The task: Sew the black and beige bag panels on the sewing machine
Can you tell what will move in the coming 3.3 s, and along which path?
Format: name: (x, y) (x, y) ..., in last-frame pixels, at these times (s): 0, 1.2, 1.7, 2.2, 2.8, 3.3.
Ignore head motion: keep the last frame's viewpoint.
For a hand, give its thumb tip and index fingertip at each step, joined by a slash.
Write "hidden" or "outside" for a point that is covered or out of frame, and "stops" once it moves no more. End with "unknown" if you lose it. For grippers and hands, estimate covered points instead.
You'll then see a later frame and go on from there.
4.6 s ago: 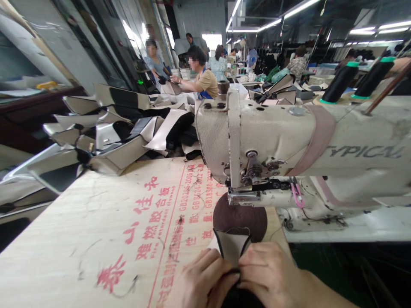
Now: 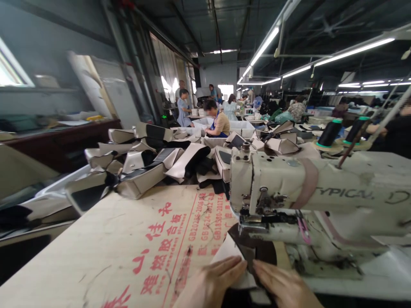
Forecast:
black and beige bag panel: (239, 269) (249, 267) (248, 276) (243, 290) (232, 306) (245, 291)
left hand: (223, 285)/(250, 264) (240, 292)/(257, 277) (254, 281)/(251, 290) (244, 270)/(245, 265) (243, 260)/(240, 250) (233, 268)/(250, 255)
right hand: (276, 284)/(254, 272) (270, 284)/(255, 281) (265, 287)/(256, 294) (259, 283)/(254, 290) (250, 269)/(244, 272) (258, 257)/(253, 260)

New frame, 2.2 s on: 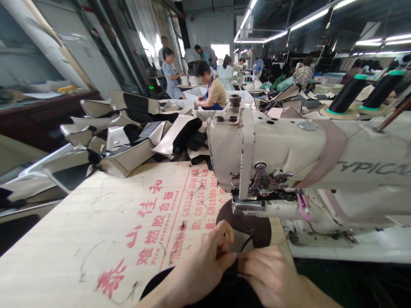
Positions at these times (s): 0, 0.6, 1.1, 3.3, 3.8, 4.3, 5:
black and beige bag panel: (228, 281) (216, 295) (231, 280) (210, 229) (188, 246) (194, 238) (193, 237)
left hand: (231, 257)/(233, 251) (230, 245)/(228, 235) (219, 255)/(239, 241) unknown
right hand: (247, 274)/(242, 279) (237, 256)/(231, 258) (247, 244)/(241, 246) (234, 206)/(228, 216) unknown

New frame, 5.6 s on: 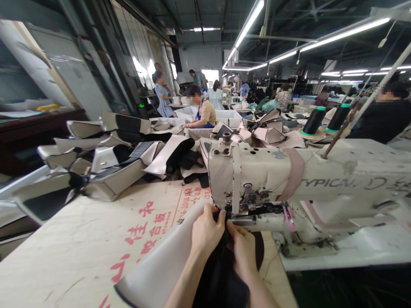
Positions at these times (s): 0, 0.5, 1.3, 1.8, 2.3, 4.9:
black and beige bag panel: (191, 261) (195, 261) (199, 264) (197, 262) (199, 261) (206, 259)
left hand: (221, 213)/(217, 213) (222, 213)/(218, 212) (222, 213)/(217, 217) (221, 208)/(218, 209) (220, 206)/(219, 206) (206, 245)/(209, 240)
right hand: (228, 221)/(222, 230) (355, 242)/(361, 223) (253, 247)/(249, 249) (231, 224)/(233, 240) (251, 227)/(247, 233) unknown

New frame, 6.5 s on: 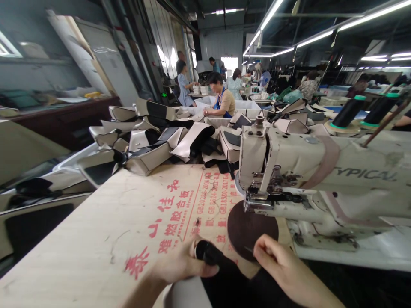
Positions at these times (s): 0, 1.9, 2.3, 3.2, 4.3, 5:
black and beige bag panel: (212, 282) (164, 212) stops
right hand: (255, 252)/(258, 262) (273, 204)/(267, 204) (266, 200)/(267, 196) (262, 195)/(262, 197) (263, 197)/(261, 201) (268, 195)/(266, 197)

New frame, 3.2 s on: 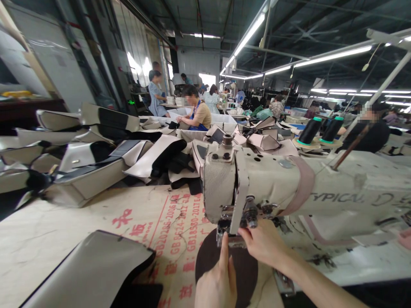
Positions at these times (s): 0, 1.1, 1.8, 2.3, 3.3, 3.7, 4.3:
left hand: (228, 262)/(224, 238) (226, 259)/(225, 235) (232, 261)/(229, 236) (227, 238)/(227, 238) (225, 235)/(226, 241) (220, 241)/(225, 238) (224, 236)/(225, 238)
right hand: (241, 228)/(241, 230) (242, 232)/(240, 237) (248, 228)/(246, 231) (247, 233)/(243, 235) (248, 241)/(245, 243) (244, 241)/(242, 245) (244, 232)/(240, 234)

